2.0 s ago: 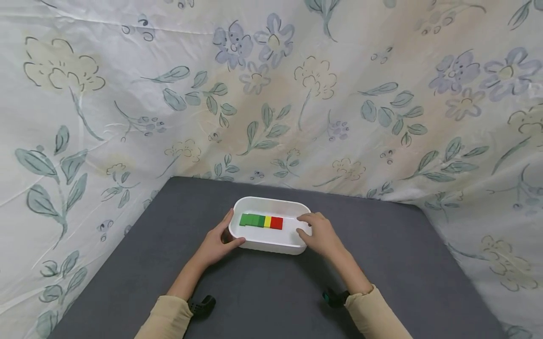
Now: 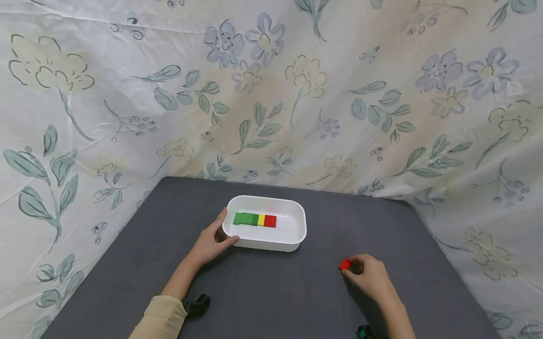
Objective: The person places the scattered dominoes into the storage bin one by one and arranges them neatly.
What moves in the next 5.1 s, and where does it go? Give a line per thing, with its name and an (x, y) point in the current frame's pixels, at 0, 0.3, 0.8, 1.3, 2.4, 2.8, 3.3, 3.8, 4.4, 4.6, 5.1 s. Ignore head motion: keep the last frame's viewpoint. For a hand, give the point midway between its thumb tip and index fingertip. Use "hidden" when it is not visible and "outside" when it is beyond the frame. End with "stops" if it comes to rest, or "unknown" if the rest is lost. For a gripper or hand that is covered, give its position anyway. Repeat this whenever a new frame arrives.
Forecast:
red domino: (344, 266) (345, 262) (344, 259) (345, 241) (309, 217) (293, 213) (281, 211) (281, 214) stops
right hand: (348, 269) (349, 266) (347, 263) (349, 245) (311, 220) (296, 216) (282, 214) (283, 218) stops

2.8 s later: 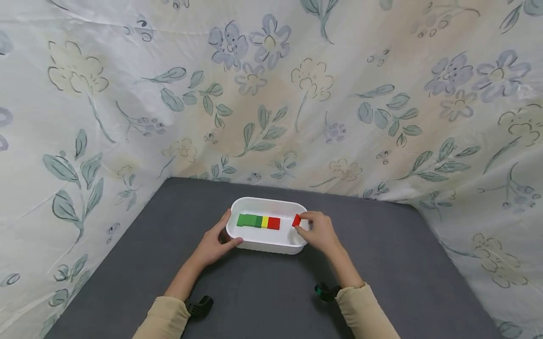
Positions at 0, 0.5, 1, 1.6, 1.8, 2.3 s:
red domino: (296, 220) (284, 218) stops
right hand: (299, 224) (285, 221) (286, 224) stops

